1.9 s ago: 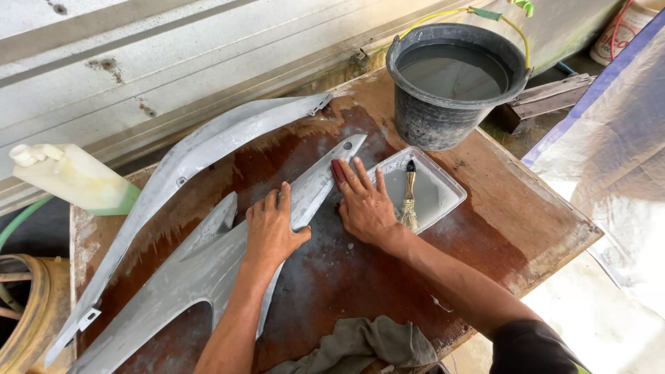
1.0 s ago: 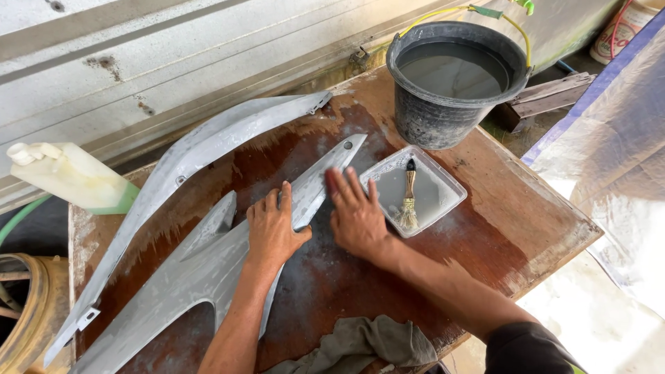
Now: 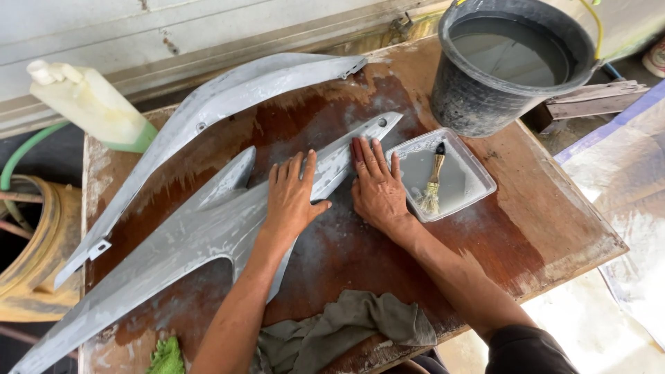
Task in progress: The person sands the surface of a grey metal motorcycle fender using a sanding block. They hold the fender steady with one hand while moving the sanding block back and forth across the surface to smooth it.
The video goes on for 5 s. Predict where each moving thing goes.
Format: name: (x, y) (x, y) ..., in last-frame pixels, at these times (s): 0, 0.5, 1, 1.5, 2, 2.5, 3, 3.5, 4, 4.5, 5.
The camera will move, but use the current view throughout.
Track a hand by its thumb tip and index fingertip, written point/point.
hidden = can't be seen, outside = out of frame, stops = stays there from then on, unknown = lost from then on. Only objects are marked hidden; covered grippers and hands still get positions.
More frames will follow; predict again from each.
grey forked motorcycle fender panel with round hole: (239, 220) (219, 223) (252, 211) (251, 216) (252, 215) (244, 208) (233, 219) (231, 221) (213, 224) (189, 235) (191, 233)
dark red sanding block: (357, 151) (323, 183) (311, 193) (326, 177) (328, 177) (324, 180) (308, 181) (290, 205) (272, 229) (257, 271) (265, 262)
left hand: (326, 204)/(311, 153) (280, 192)/(270, 173) (254, 224)/(241, 207) (249, 290)/(217, 272) (221, 303)/(205, 282) (184, 304)/(169, 297) (156, 301)/(144, 251) (180, 316)/(187, 277) (188, 302)/(190, 275) (186, 301)/(182, 281) (204, 293)/(199, 273)
right hand: (358, 184)/(356, 149) (334, 213)/(319, 179) (320, 222)/(305, 189) (325, 206)/(326, 177) (329, 205)/(327, 177) (329, 203)/(319, 177) (314, 198)/(304, 178) (296, 230)/(288, 208) (278, 256)/(264, 228) (268, 292)/(244, 272) (270, 282)/(253, 267)

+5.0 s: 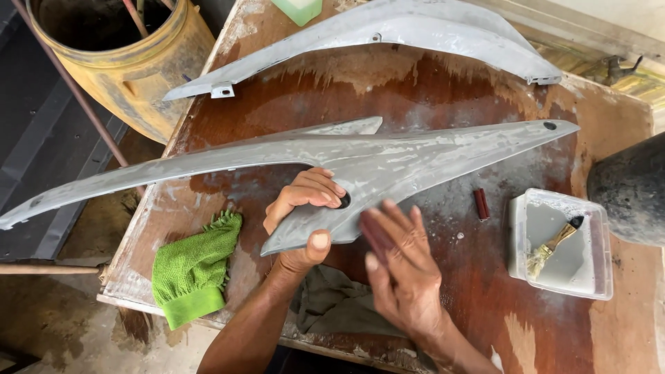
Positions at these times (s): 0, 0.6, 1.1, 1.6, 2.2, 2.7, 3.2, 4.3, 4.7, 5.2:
grey forked motorcycle fender panel with round hole: (351, 162) (344, 161) (345, 162) (349, 163) (342, 164) (341, 164) (354, 169) (390, 171) stops
dark red sanding block: (375, 233) (376, 228) (370, 229) (389, 218) (368, 231) (344, 261) (372, 243) (408, 206) (430, 198) (438, 192)
left hand: (331, 233)/(325, 203) (315, 235)/(326, 209) (311, 235)/(322, 212) (321, 237)/(329, 215) (322, 239)/(329, 217) (320, 242)/(329, 217) (319, 248)/(331, 221) (319, 243)/(331, 214) (313, 247)/(329, 215) (314, 247)/(330, 215)
right hand: (367, 254)/(361, 228) (369, 245)/(362, 224) (365, 248)/(355, 228) (382, 237)/(376, 214) (360, 254)/(354, 229) (337, 283)/(331, 262) (369, 264)/(359, 236) (401, 226)/(400, 197) (429, 217)/(411, 199) (441, 212)/(423, 189)

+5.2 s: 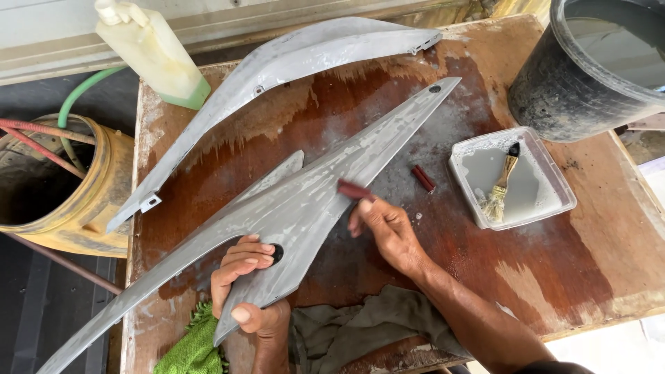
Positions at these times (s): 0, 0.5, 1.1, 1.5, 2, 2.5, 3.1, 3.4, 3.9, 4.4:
dark red sanding block: (354, 191) (343, 203) (362, 189) (350, 190) (346, 187) (335, 209) (354, 185) (353, 184) (336, 203) (323, 225)
left hand: (233, 315)/(254, 271) (229, 319)/(251, 270) (226, 316)/(250, 269) (204, 315)/(231, 259) (208, 317)/(235, 264) (222, 321)/(246, 274) (244, 312)/(261, 271) (249, 311)/(263, 271) stops
right hand: (364, 207)/(343, 195) (356, 217)/(341, 232) (360, 214)/(357, 185) (349, 216)/(342, 183) (352, 206)/(336, 187) (349, 225)/(328, 234) (366, 203)/(345, 200) (365, 201)/(349, 217) (348, 219)/(326, 210) (339, 239)/(314, 239)

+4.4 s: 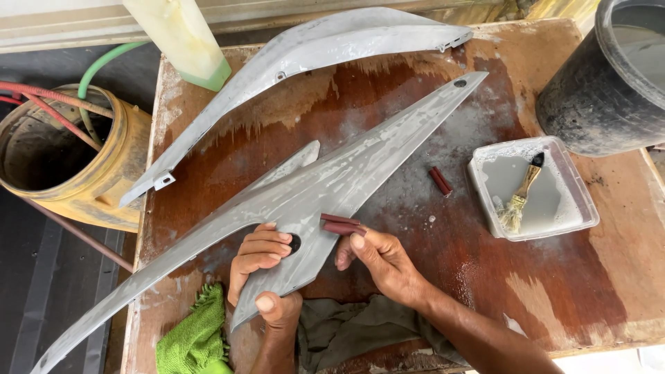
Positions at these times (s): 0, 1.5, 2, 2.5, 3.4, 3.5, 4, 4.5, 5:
grey forked motorcycle fender panel with round hole: (300, 197) (292, 201) (278, 207) (267, 210) (263, 212) (264, 212) (264, 214) (274, 212) (286, 206)
dark red sanding block: (341, 224) (338, 232) (336, 237) (317, 270) (309, 283) (311, 275) (333, 226) (356, 193) (370, 182)
right hand: (356, 240)/(329, 237) (351, 250)/(334, 255) (348, 253)/(324, 242) (333, 282)/(308, 282) (323, 298)/(296, 293) (321, 290)/(297, 282) (339, 244)/(324, 238) (363, 210)/(348, 216) (375, 204)/(361, 187)

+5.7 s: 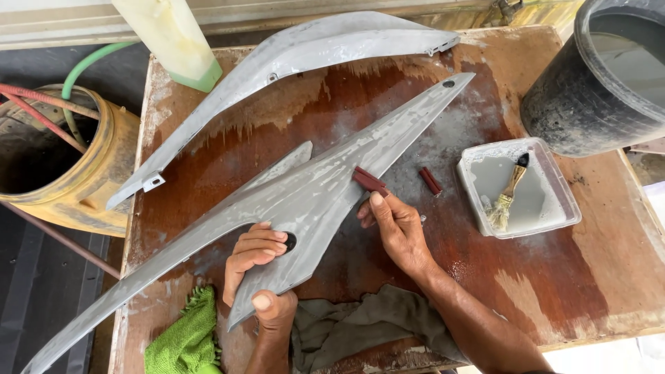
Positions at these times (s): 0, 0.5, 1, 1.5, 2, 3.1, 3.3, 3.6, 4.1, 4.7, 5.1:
grey forked motorcycle fender panel with round hole: (296, 196) (303, 194) (310, 194) (311, 193) (313, 193) (314, 192) (314, 194) (313, 193) (312, 193) (314, 192) (302, 194)
dark red sanding block: (369, 181) (355, 195) (378, 174) (371, 182) (368, 185) (367, 190) (360, 196) (365, 188) (350, 208) (355, 199) (339, 217)
right hand: (376, 200)/(358, 205) (363, 214)/(342, 206) (385, 195)/(367, 205) (379, 203)/(359, 192) (379, 203)/(356, 192) (377, 209)/(354, 192) (370, 216)/(348, 207) (373, 208)/(352, 191) (361, 225)/(339, 211) (362, 220)/(343, 200) (349, 235)/(326, 221)

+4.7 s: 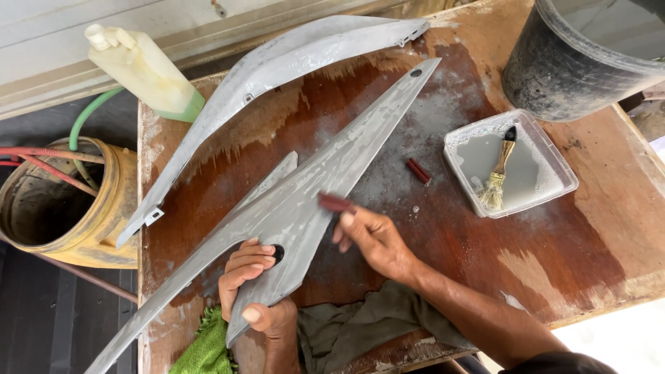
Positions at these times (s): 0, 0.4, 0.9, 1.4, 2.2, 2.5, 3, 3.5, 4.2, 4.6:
grey forked motorcycle fender panel with round hole: (286, 206) (274, 209) (270, 212) (266, 213) (266, 215) (267, 215) (273, 216) (266, 218) (261, 219) (261, 219)
dark red sanding block: (336, 204) (322, 224) (324, 220) (338, 194) (324, 218) (329, 215) (355, 183) (342, 202) (343, 202) (326, 221)
left hand: (247, 317)/(260, 275) (241, 316)/(257, 275) (237, 322)/(254, 279) (240, 322)/(254, 279) (241, 324)/(254, 281) (236, 329)/(251, 280) (239, 332)/(255, 282) (238, 331)/(254, 284) stops
right hand: (345, 223)/(326, 206) (333, 241)/(311, 229) (335, 238)/(318, 235) (346, 216)/(333, 213) (329, 240)/(323, 245) (335, 236)/(318, 219) (363, 206)/(353, 204) (344, 223)/(330, 203) (344, 223)/(332, 202) (328, 242)/(314, 224)

